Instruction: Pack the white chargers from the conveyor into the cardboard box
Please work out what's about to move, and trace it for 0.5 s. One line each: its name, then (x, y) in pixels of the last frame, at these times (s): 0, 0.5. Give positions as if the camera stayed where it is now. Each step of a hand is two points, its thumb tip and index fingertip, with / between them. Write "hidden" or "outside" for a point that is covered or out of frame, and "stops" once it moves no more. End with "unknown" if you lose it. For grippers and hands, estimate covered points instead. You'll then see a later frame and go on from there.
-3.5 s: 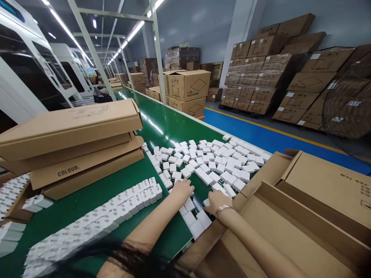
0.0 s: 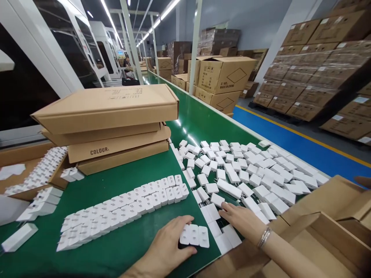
left hand: (193, 257)/(195, 221) (194, 252)/(197, 234)
right hand: (239, 218)/(225, 219) (202, 250)/(200, 229)

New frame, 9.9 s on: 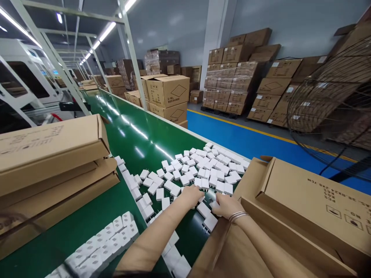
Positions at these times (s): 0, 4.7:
left hand: (201, 202)/(202, 199) outside

